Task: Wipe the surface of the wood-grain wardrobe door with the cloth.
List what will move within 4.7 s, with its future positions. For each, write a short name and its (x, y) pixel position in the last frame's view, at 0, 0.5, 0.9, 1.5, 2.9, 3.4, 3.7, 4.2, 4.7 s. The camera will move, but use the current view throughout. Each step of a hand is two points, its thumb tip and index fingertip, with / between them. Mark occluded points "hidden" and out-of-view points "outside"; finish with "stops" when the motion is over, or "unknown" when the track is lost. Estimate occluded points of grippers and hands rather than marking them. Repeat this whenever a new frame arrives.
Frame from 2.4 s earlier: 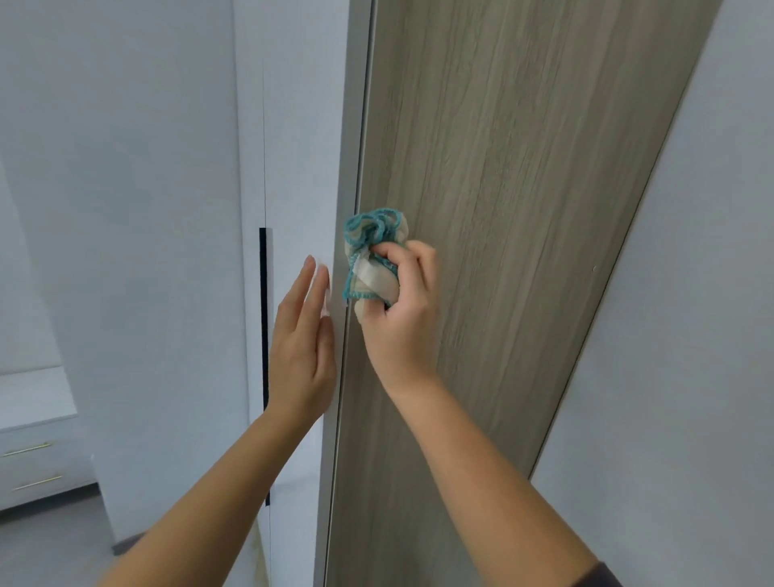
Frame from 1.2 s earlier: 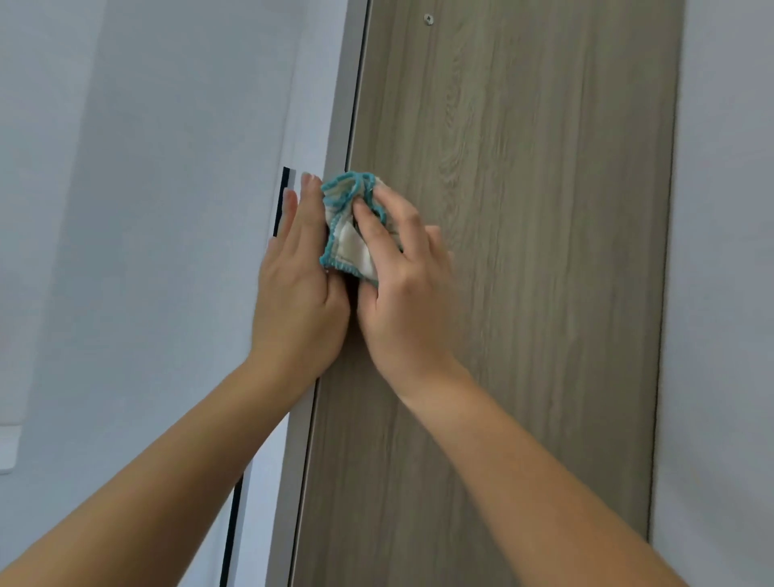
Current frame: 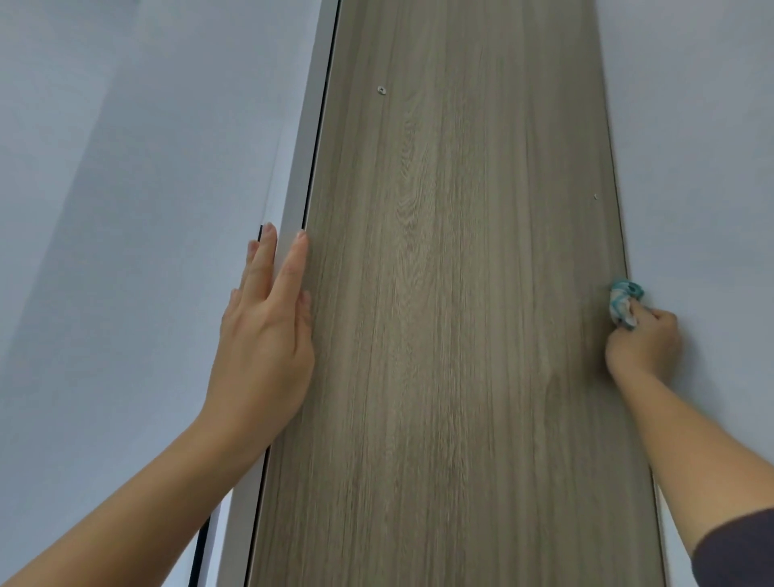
white cloth with teal trim: (624, 303) (459, 295) (313, 374) (608, 403) (309, 524) (489, 481) (602, 460) (637, 479) (348, 540)
left hand: (299, 291)/(299, 227) (278, 293)/(283, 223) (263, 333)/(269, 253) (272, 369)/(285, 298) (251, 490)/(254, 406) (234, 554)/(240, 465) (229, 559)/(227, 469) (230, 545)/(229, 461) (229, 537)/(227, 459)
right hand: (628, 328)/(631, 307) (456, 329)/(463, 284) (330, 413)/(320, 352) (608, 437)/(620, 405) outside/(314, 502) (495, 541)/(497, 472) (609, 503)/(613, 459) (622, 496)/(634, 482) (332, 580)/(349, 518)

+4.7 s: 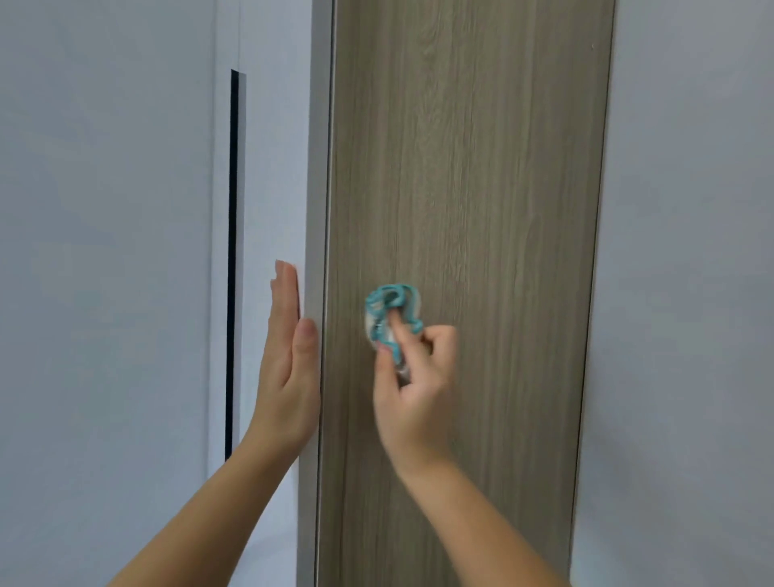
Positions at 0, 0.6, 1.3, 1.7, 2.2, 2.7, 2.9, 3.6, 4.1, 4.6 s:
white cloth with teal trim: (392, 321) (425, 341) (584, 346) (480, 356) (370, 378) (360, 513) (358, 536) (547, 379) (581, 381) (469, 421)
left hand: (306, 317)/(290, 266) (305, 322)/(289, 269) (306, 320)/(291, 270) (306, 322)/(290, 273) (303, 319)/(290, 273) (310, 419)/(290, 363) (314, 433)/(286, 378) stops
right hand: (383, 344)/(391, 308) (442, 371)/(427, 336) (583, 363)/(587, 344) (472, 385)/(474, 358) (386, 410)/(366, 374) (352, 526)/(335, 517) (359, 539)/(336, 537) (545, 404)/(548, 377) (575, 402)/(582, 380) (468, 456)/(467, 422)

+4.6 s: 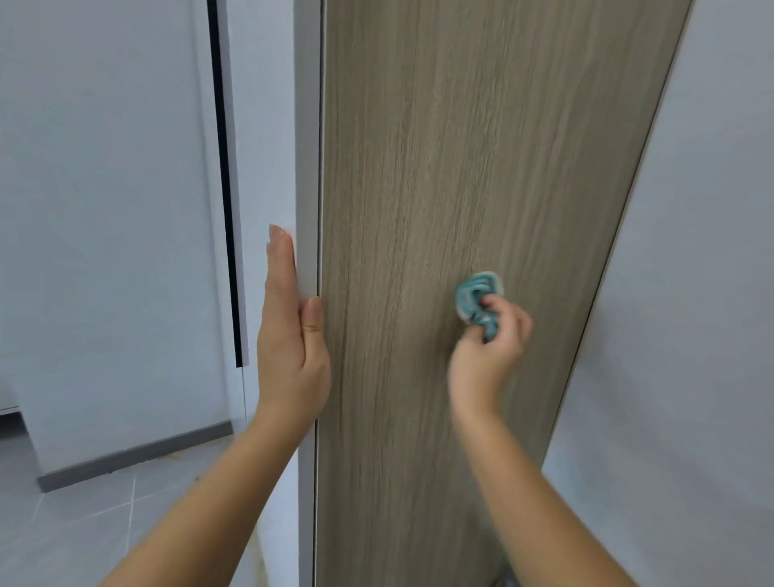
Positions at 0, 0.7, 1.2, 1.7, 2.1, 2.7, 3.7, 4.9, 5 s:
white cloth with teal trim: (478, 301) (437, 336) (574, 319) (576, 335) (459, 378) (393, 407) (568, 376) (363, 483) (413, 465)
left hand: (308, 296)/(279, 234) (307, 331)/(274, 278) (307, 333)/(276, 281) (307, 331)/(277, 279) (308, 333)/(277, 279) (307, 389)/(279, 338) (311, 414)/(288, 365) (307, 475)/(276, 431) (313, 475)/(281, 431)
right hand: (472, 334)/(476, 302) (446, 364)/(436, 339) (574, 323)/(580, 314) (583, 335)/(585, 321) (464, 384)/(465, 363) (401, 431)/(392, 407) (573, 380)/(572, 371) (377, 507)/(365, 488) (423, 489)/(415, 470)

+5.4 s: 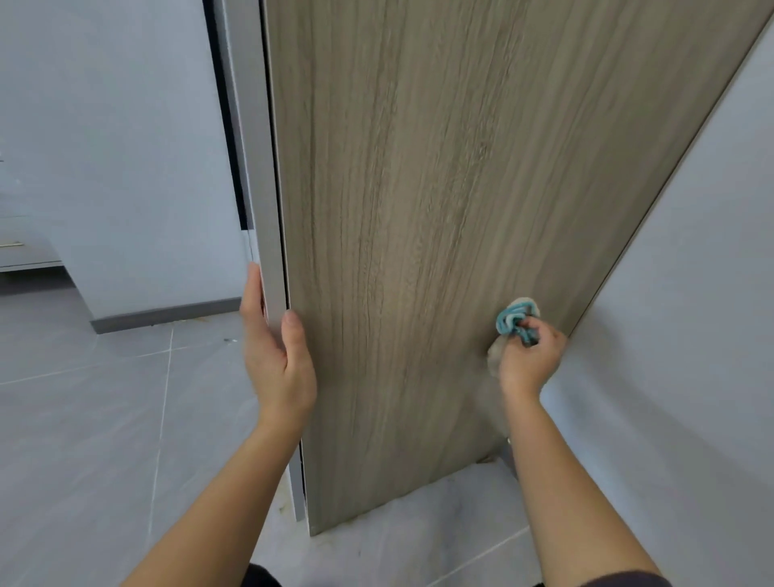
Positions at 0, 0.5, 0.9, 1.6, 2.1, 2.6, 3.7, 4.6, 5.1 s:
white cloth with teal trim: (514, 327) (572, 326) (501, 346) (322, 380) (492, 355) (556, 352) (424, 391) (385, 408) (502, 391)
left hand: (286, 313)/(252, 269) (287, 314)/(255, 274) (285, 312)/(255, 267) (286, 325)/(257, 278) (284, 355)/(263, 324) (282, 360)/(269, 329) (286, 361)/(261, 323) (291, 384)/(265, 351) (289, 389)/(269, 354)
right hand: (518, 341)/(520, 323) (575, 336)/(573, 325) (498, 352)/(504, 341) (320, 406)/(317, 387) (497, 366)/(498, 350) (559, 353)/(554, 344) (413, 395)/(421, 387) (386, 409)/(393, 397) (505, 390)/(512, 381)

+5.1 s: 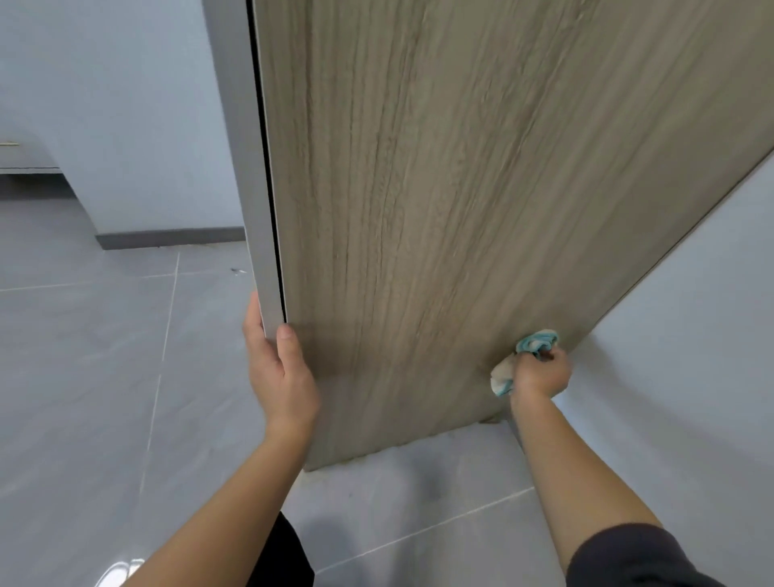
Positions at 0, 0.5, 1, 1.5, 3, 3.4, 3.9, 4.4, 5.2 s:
white cloth with teal trim: (524, 356) (560, 358) (502, 375) (367, 380) (324, 388) (327, 433) (331, 465) (350, 444) (404, 335)
left hand: (278, 329)/(260, 287) (277, 334)/(266, 294) (281, 328)/(264, 292) (281, 331)/(262, 285) (291, 394)/(287, 403) (305, 441)/(304, 446) (319, 469)/(309, 476) (332, 453)/(331, 454) (368, 349)/(359, 360)
right hand: (527, 355)/(536, 346) (576, 370)/(571, 366) (500, 369)/(508, 366) (362, 394)/(372, 380) (333, 379)/(338, 374) (332, 426)/(338, 425) (349, 458)/(358, 460) (358, 434)/(361, 433) (420, 321)/(432, 320)

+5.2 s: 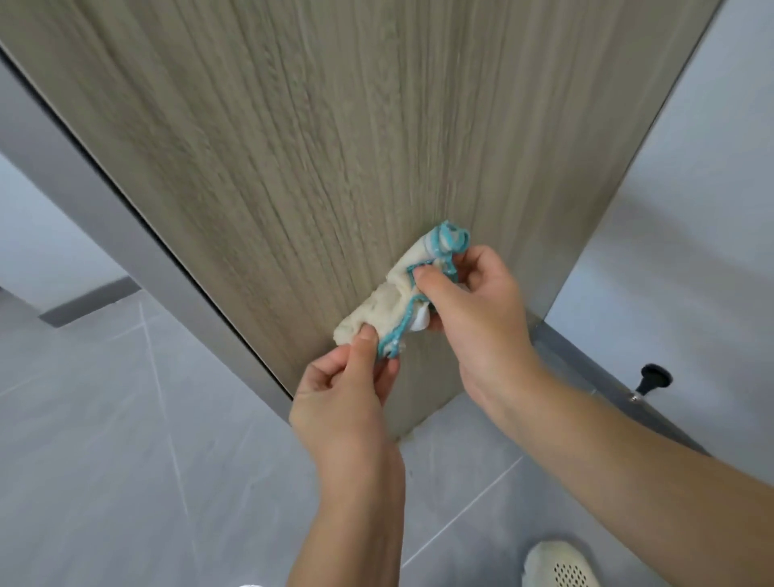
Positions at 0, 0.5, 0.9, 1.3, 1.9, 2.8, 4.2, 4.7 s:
white cloth with teal trim: (402, 294) (439, 386) (447, 402) (454, 376) (480, 254) (481, 375) (552, 273) (522, 344)
left hand: (364, 329)/(359, 346) (424, 405)/(419, 411) unknown
right hand: (414, 269)/(429, 264) (448, 378)/(451, 375) (461, 391)/(463, 389) (467, 366)/(470, 363) (494, 232)/(511, 220) (492, 367)/(495, 368) (566, 260)/(571, 250) (533, 337)/(534, 336)

